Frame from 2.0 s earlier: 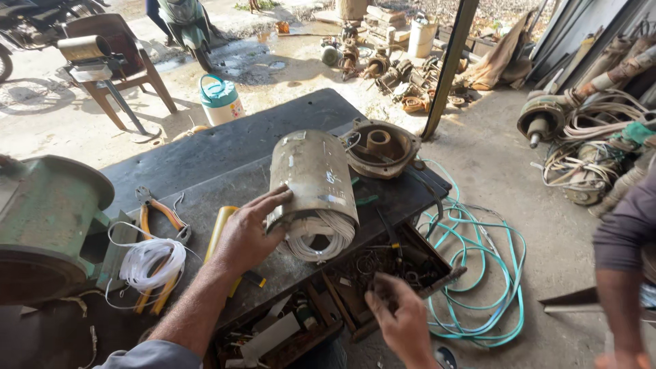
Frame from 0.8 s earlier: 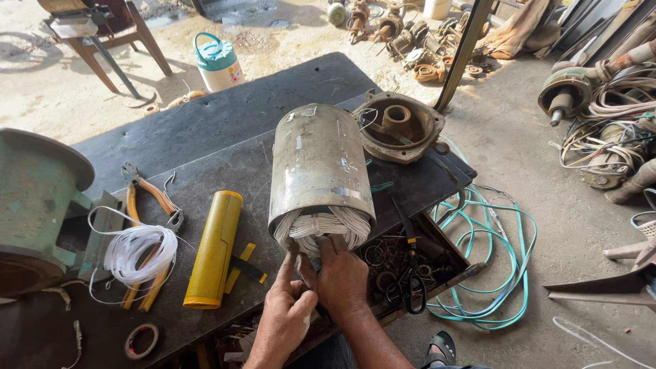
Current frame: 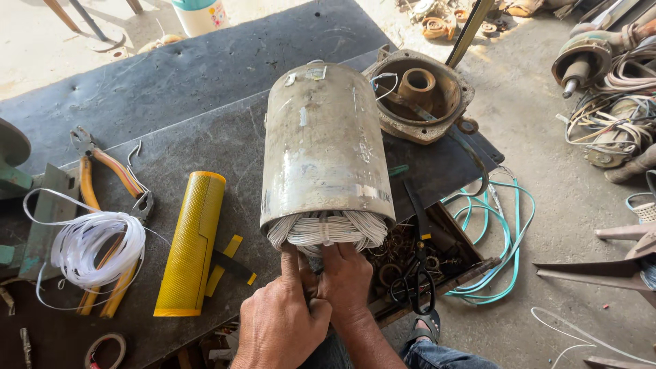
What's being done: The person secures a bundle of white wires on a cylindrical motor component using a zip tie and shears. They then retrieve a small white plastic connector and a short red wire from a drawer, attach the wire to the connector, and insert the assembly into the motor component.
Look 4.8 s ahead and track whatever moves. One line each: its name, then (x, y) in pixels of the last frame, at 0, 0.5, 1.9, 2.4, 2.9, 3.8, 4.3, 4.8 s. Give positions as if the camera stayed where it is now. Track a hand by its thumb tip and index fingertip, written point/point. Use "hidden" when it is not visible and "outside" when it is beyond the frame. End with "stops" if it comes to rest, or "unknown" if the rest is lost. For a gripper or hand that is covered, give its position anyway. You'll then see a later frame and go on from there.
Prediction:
coil of white binding strip: (97, 247) (97, 247) (97, 247) (97, 247) (97, 247) (143, 277) (105, 286) (153, 322)
left hand: (316, 301)/(279, 227) (288, 267)/(269, 252) (172, 351)/(174, 347) (143, 314)/(133, 300) (162, 311)/(156, 304) (153, 222)/(146, 212) (183, 297)/(183, 270) (194, 294)/(184, 273)
right hand: (296, 254)/(320, 228) (289, 244)/(310, 221) (397, 336)/(402, 325) unknown

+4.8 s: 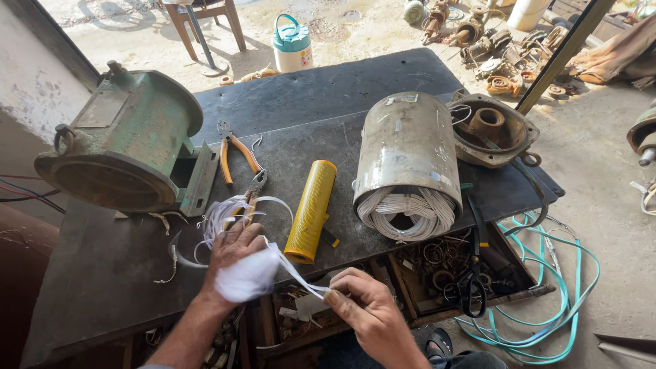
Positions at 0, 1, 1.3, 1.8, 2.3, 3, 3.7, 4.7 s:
coil of white binding strip: (244, 269) (228, 234) (231, 240) (244, 240) (245, 242) (178, 179) (224, 213) (224, 213)
single length of white binding strip: (303, 281) (285, 299) (284, 306) (260, 329) (260, 329) outside outside outside
left hand: (268, 262)/(265, 243) (259, 250)/(267, 245) (264, 254)/(264, 256) (277, 266)/(278, 257) (276, 269)/(272, 264) (205, 230)/(203, 204) (260, 265)/(260, 252) outside
right hand: (329, 295)/(326, 305) (304, 336)/(303, 339) (298, 349)/(297, 345) (280, 258)/(283, 223) (292, 253)/(293, 251) outside/(645, 356) outside outside

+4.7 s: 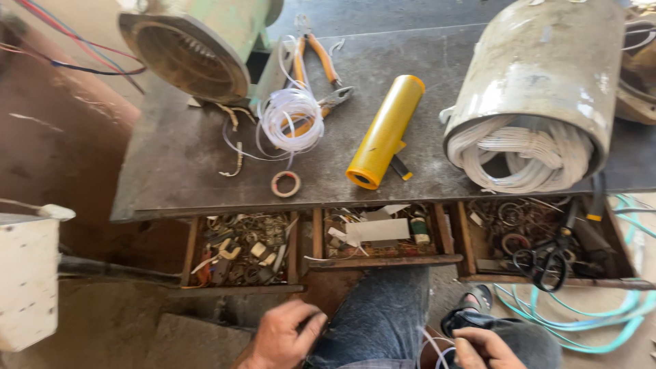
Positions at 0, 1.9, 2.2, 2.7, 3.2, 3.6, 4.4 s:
single length of white binding strip: (441, 354) hidden (399, 343) (408, 345) (406, 350) (409, 351) (423, 339)
wooden drawer: (379, 234) (373, 246) (379, 247) stops
wide white insulation sheet: (377, 231) (377, 231) (377, 231) (391, 270) (366, 266) (361, 269) (361, 266)
narrow white insulation strip: (381, 212) (381, 212) (381, 212) (395, 227) (379, 250) stops
left hand: (322, 317)/(317, 312) (359, 299)/(354, 282) (366, 287)/(357, 279) (396, 257)/(389, 223) (353, 266)/(351, 251) (339, 259)/(339, 242) (252, 235)/(244, 223)

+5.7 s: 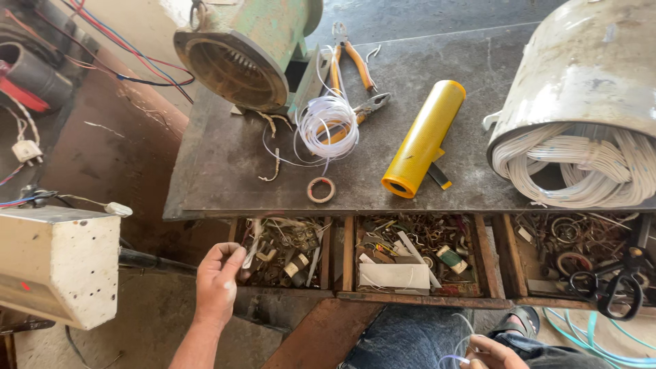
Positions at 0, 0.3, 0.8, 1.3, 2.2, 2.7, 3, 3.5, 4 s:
single length of white binding strip: (454, 358) (451, 347) (439, 339) (431, 346) (442, 349) (454, 336) (462, 342) (448, 334) (446, 330)
short red wire with white end piece: (249, 256) (249, 240) (251, 258) (282, 269) (431, 324) (432, 321) (440, 323) (444, 328) (446, 332)
left hand: (241, 250)/(243, 250) (242, 240)/(245, 236) (230, 241)/(233, 234) (264, 246)/(268, 237) (399, 302)/(403, 306) (394, 301)/(400, 303) (400, 307)/(403, 311) (411, 317)/(413, 325) (417, 319)/(418, 325)
right hand: (463, 335)/(466, 313) (465, 334)/(468, 311) (455, 330)/(457, 307) (447, 347)/(446, 325) (423, 356)/(424, 336) outside (457, 353)/(459, 340) (437, 354)/(440, 340) (434, 361)/(439, 342)

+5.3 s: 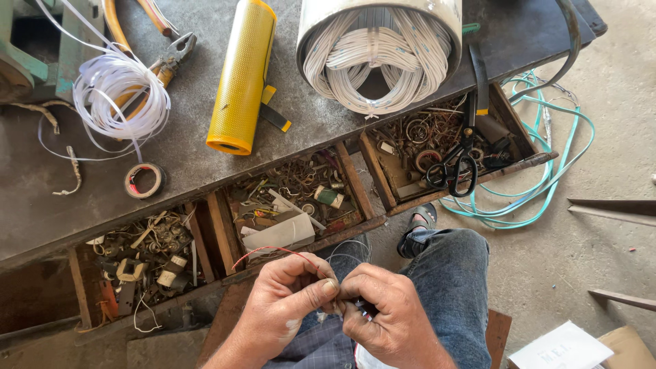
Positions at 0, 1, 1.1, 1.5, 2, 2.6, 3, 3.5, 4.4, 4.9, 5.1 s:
single length of white binding strip: (348, 282) (335, 267) (333, 267) (338, 291) (335, 261) (336, 270) (336, 262) (342, 288) (336, 296) (327, 275) (324, 267)
short red wire with white end piece: (334, 291) (324, 278) (323, 277) (329, 284) (322, 283) (321, 285) (320, 288) (325, 283) (328, 275) (327, 255) (326, 248)
left hand: (329, 286)/(330, 282) (313, 274)/(317, 272) (316, 274)/(320, 272) (316, 276)/(320, 277) (312, 268)/(315, 271) (308, 269)/(310, 272) (311, 272)/(314, 276) (312, 270)/(316, 274) (310, 256)/(314, 265) (324, 228)/(329, 213) (326, 216)/(328, 204)
right hand: (339, 313)/(337, 297) (341, 296)/(336, 275) (340, 297)/(334, 277) (346, 282)/(343, 280) (339, 294)/(333, 271) (338, 291)/(334, 275) (334, 299)/(331, 284) (349, 283)/(345, 274) (349, 269)/(338, 269) unknown

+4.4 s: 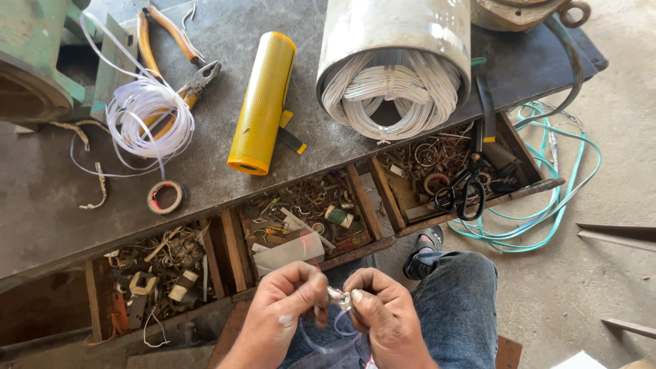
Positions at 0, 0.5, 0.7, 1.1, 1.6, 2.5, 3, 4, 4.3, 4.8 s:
single length of white binding strip: (343, 318) (335, 296) (332, 288) (327, 273) (373, 265) (352, 265) (355, 259) (358, 305) (354, 293) (352, 302)
short red wire with white end piece: (336, 296) (335, 276) (335, 268) (334, 253) (350, 264) (345, 287) (341, 293) (345, 292) (345, 296) (345, 305)
left hand: (319, 276)/(323, 286) (333, 249)/(339, 234) (335, 236)/(338, 224) (324, 256)/(318, 249) (331, 270)/(335, 258) (337, 294)/(334, 274) (333, 294)/(334, 278) (333, 300)/(335, 284) (335, 301)/(333, 286) (332, 308)/(334, 294)

